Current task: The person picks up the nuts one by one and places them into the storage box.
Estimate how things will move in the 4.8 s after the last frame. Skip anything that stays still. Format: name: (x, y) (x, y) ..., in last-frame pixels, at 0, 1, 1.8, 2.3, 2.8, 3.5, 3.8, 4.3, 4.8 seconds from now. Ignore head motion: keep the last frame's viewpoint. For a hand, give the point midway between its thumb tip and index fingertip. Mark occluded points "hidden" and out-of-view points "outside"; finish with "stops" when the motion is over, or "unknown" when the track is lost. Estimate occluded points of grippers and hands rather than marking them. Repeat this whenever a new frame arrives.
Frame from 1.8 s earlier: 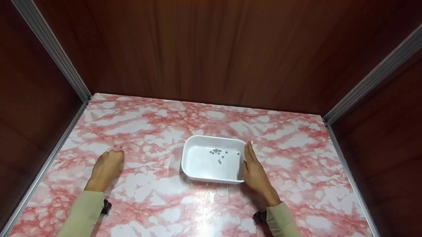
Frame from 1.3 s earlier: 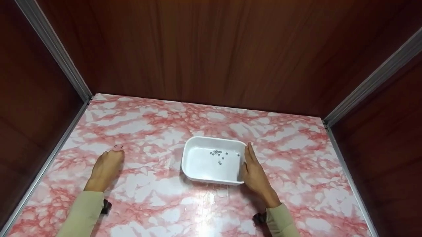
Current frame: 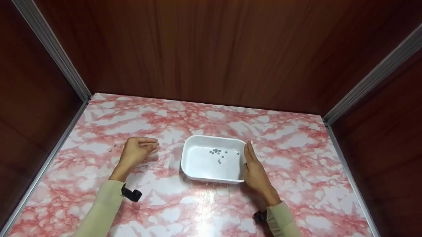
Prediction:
small metal nut: (158, 146) (193, 143) (212, 142) (219, 144) (219, 146) (228, 153) stops
left hand: (160, 141) (194, 138) (215, 138) (223, 141) (224, 142) (212, 132) (197, 127) (170, 128) (143, 130)

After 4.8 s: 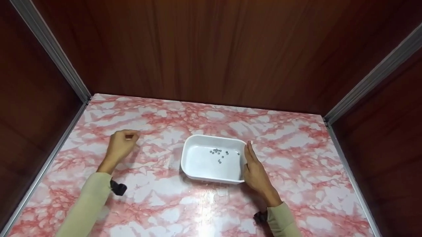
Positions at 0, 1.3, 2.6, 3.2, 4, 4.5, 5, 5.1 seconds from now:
small metal nut: hidden hidden hidden hidden (160, 148) (180, 143) (192, 143) (195, 142)
left hand: (143, 130) (116, 154) (115, 154) (131, 147) (163, 143) (182, 138) (195, 138) (199, 138)

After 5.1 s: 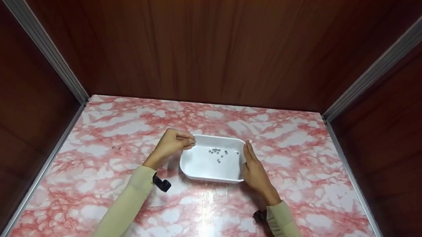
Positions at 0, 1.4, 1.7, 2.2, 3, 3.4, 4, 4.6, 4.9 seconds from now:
small metal nut: (194, 142) (221, 146) hidden hidden (237, 158) stops
left hand: (197, 138) (225, 141) (223, 141) (219, 135) (182, 126) (150, 132) (123, 143) (120, 150) (120, 152)

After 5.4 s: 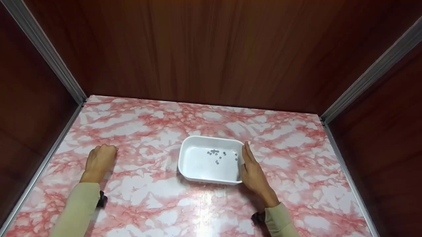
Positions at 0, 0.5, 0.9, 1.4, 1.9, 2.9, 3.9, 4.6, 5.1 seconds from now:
small metal nut: hidden hidden hidden hidden (150, 142) (191, 146) (222, 144) (226, 146) (237, 157)
left hand: (117, 153) (117, 152) (117, 152) (130, 144) (154, 139) (194, 142) (226, 140) (230, 142) (229, 141)

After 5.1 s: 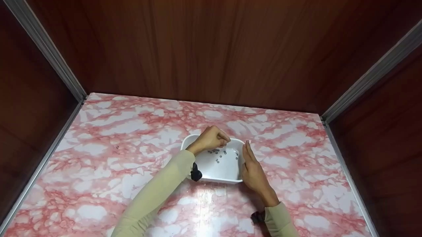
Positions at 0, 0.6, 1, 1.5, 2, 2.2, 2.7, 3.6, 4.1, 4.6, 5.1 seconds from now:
small metal nut: (117, 146) (117, 146) (117, 146) (117, 146) hidden hidden hidden hidden hidden hidden (147, 144)
left hand: (230, 139) (228, 136) (216, 132) (177, 129) (136, 142) (129, 147) (126, 151) (122, 154) (123, 155) (131, 149) (149, 139)

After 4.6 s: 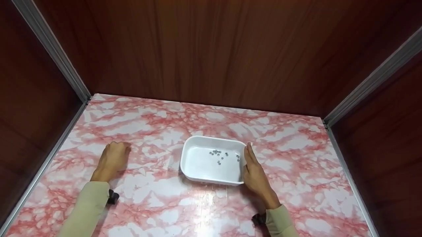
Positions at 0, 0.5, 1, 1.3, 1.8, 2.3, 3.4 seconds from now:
small metal nut: hidden (149, 144) (167, 143) (177, 141) (193, 140) (211, 143) (228, 145)
left hand: (134, 149) (152, 140) (167, 138) (177, 137) (195, 134) (214, 138) (232, 141)

